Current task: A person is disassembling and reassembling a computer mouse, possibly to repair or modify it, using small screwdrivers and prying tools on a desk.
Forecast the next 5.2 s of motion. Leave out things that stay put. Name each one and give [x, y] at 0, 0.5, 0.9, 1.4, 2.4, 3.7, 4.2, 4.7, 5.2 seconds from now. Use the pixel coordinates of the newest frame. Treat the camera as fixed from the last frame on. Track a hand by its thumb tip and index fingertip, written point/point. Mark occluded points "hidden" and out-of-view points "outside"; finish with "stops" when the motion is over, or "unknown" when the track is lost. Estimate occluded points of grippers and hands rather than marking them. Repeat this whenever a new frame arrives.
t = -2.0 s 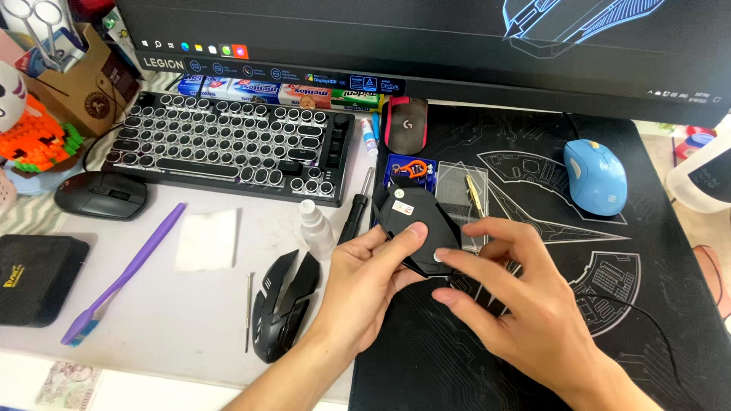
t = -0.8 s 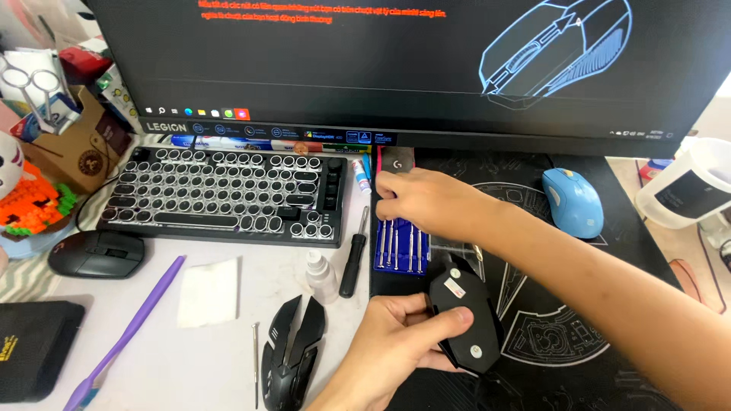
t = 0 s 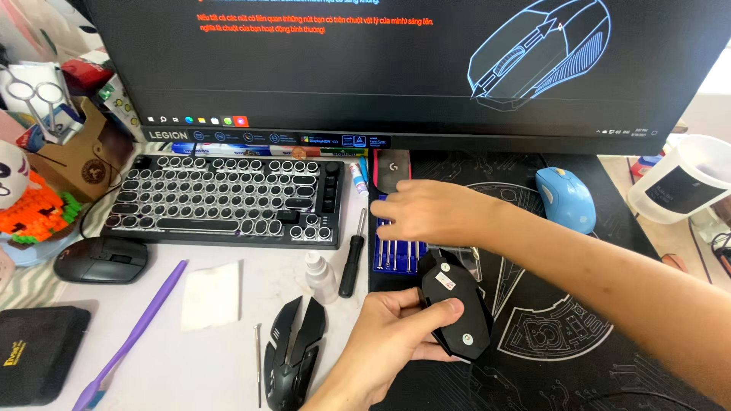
computer mouse body with white top and black underside: [455, 308] [449, 298] [445, 296] [440, 303] [440, 305] [432, 291] stops
silver precision screwdriver with round cap: [380, 251] hidden hidden hidden hidden [492, 282] [490, 285] [484, 292] [486, 313]
left hand: [458, 304]/[465, 302] [453, 298]/[455, 292] [448, 295]/[449, 291] [444, 302]/[449, 295] [442, 298]/[445, 303] [436, 289]/[442, 286] stops
right hand: [405, 218]/[396, 232] [394, 229]/[404, 239] [389, 241]/[401, 252] [384, 234]/[390, 237] [387, 249]/[405, 249] [478, 299]/[482, 269] [479, 299]/[486, 271] [475, 305]/[477, 280] [454, 325]/[474, 315]

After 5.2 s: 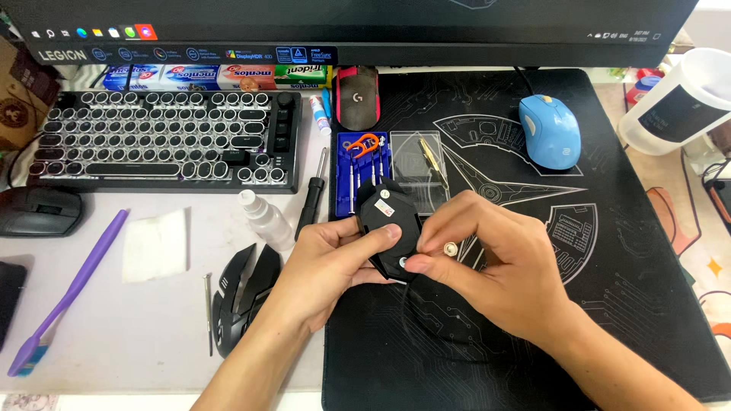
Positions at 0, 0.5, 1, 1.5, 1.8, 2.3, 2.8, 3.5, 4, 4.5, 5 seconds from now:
silver precision screwdriver with round cap: [441, 252] [442, 235] [430, 241] [437, 257] [436, 260] [446, 254] [450, 248] [447, 251] [445, 243] [447, 258] [443, 252]
right hand: [407, 266]/[429, 256] [431, 244]/[411, 230] [422, 253]/[424, 236] [431, 251]/[422, 251] [418, 267]/[423, 255] [415, 266]/[419, 258] [411, 271]/[439, 253] [415, 265]/[457, 266] [430, 248]/[418, 235] [420, 264]/[429, 262] [424, 258]/[420, 251]

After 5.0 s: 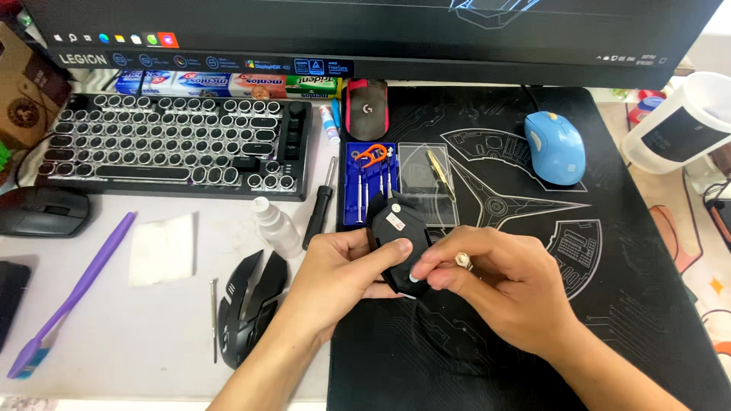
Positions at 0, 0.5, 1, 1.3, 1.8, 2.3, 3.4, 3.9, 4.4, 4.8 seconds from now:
computer mouse body with white top and black underside: [402, 248] [402, 249] [401, 248] [399, 246] [399, 245] [400, 247] [400, 234] [391, 262] [396, 229] [397, 232]
silver precision screwdriver with round cap: [452, 265] [459, 267] [455, 263] [457, 257] [458, 261] [453, 253] [529, 194] [496, 222] [466, 248] [447, 243]
left hand: [406, 245]/[411, 246] [407, 246]/[409, 250] [407, 245]/[411, 245] [404, 244]/[411, 243] [405, 245]/[411, 243] [405, 245]/[410, 246] [409, 242]/[412, 211] [408, 285]/[396, 243] [382, 209]/[415, 187] [387, 216]/[419, 191]
right hand: [432, 270]/[429, 262] [433, 273]/[428, 272] [418, 272]/[438, 269] [423, 271]/[435, 266] [444, 262]/[436, 265] [427, 260]/[441, 263] [540, 185]/[513, 173] [453, 290]/[418, 247] [421, 282]/[428, 221] [430, 262]/[407, 227]

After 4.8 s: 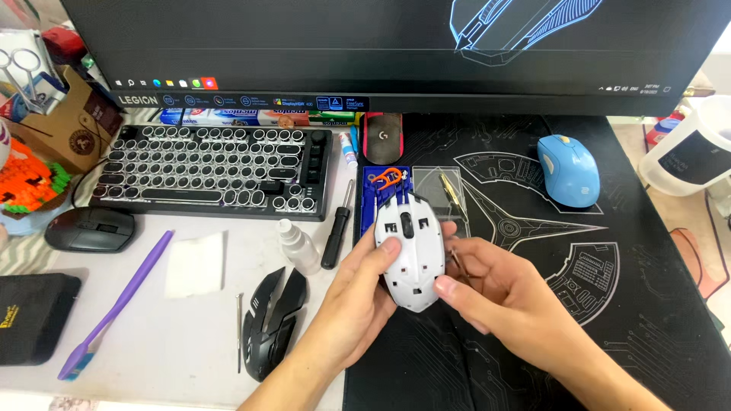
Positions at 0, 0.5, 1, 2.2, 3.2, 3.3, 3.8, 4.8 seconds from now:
computer mouse body with white top and black underside: [410, 253] [400, 257] [402, 259] [407, 258] [408, 268] [408, 268] [397, 275] [408, 257]
silver precision screwdriver with round cap: [459, 265] [476, 254] [490, 253] [482, 257] [481, 259] [481, 259] [481, 259] [487, 211]
left hand: [400, 239]/[431, 215] [391, 249]/[411, 218] [393, 250]/[415, 220] [398, 249]/[422, 220] [395, 239]/[430, 228] [391, 237]/[430, 228] [385, 251]/[423, 243] [400, 246]/[421, 220]
right hand: [442, 284]/[421, 249] [472, 249]/[449, 234] [488, 236]/[471, 235] [483, 240]/[466, 240] [481, 243]/[464, 241] [482, 242]/[464, 240] [481, 241]/[463, 240] [505, 226]/[526, 245]

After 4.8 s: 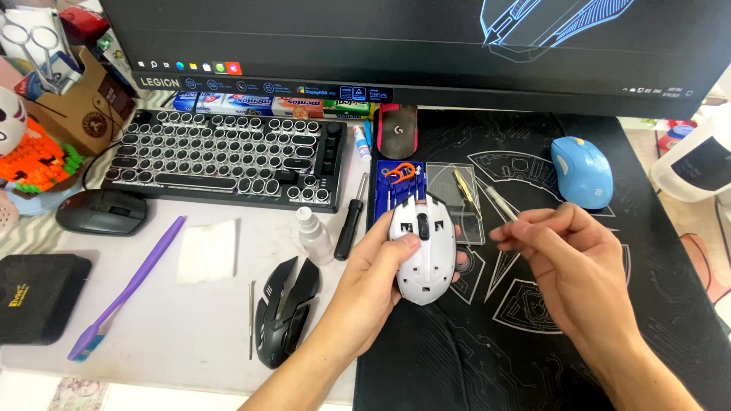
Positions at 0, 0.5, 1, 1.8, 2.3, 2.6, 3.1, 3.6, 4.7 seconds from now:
computer mouse body with white top and black underside: [424, 250] [429, 255] [448, 273] [450, 301] [438, 272] [435, 265] [434, 254] hidden [426, 250]
black mouse top shell: [284, 311] [284, 311] [284, 311] [284, 311] [284, 311] [284, 311] [272, 352] [339, 292] [505, 197]
silver precision screwdriver with round cap: [503, 208] [501, 214] [498, 229] [396, 207] [407, 206] hidden hidden hidden hidden
left hand: [417, 238]/[437, 214] [425, 250]/[445, 219] [448, 258]/[460, 237] [451, 286]/[469, 278] [430, 267]/[446, 227] [426, 260]/[437, 237] [430, 244]/[440, 224] [443, 237]/[414, 214] [419, 245]/[433, 217]
right hand: [520, 224]/[541, 242] [498, 236]/[498, 194] [497, 229]/[488, 220] [389, 207]/[396, 171] [394, 184]/[400, 179] [403, 190]/[401, 194] [279, 322]/[261, 332] [345, 348]/[345, 287] [536, 185]/[504, 174]

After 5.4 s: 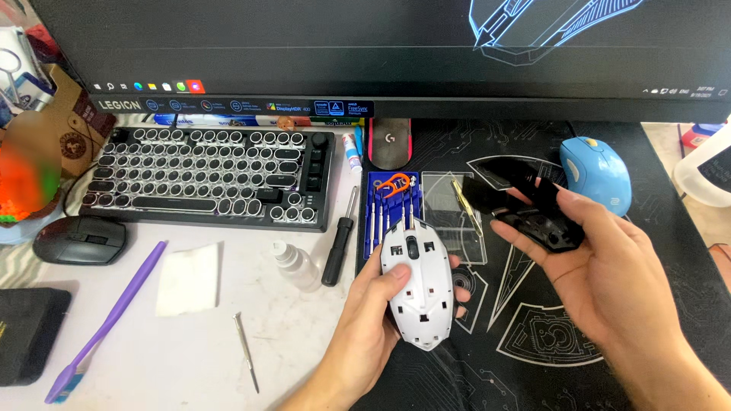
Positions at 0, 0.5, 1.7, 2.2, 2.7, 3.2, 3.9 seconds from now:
black mouse top shell: [525, 205] [517, 205] [513, 218] [503, 213] stops
left hand: [409, 270]/[429, 240] [405, 266]/[431, 241] [411, 283]/[426, 237] [410, 281]/[426, 237] [408, 287]/[422, 232] [405, 273]/[421, 233] [389, 274]/[425, 237]
right hand: [563, 193]/[527, 190] [564, 188]/[537, 188] [500, 229]/[502, 193] [483, 246]/[475, 237] [459, 276]/[451, 265] [459, 276]/[445, 259] [462, 267]/[445, 244]

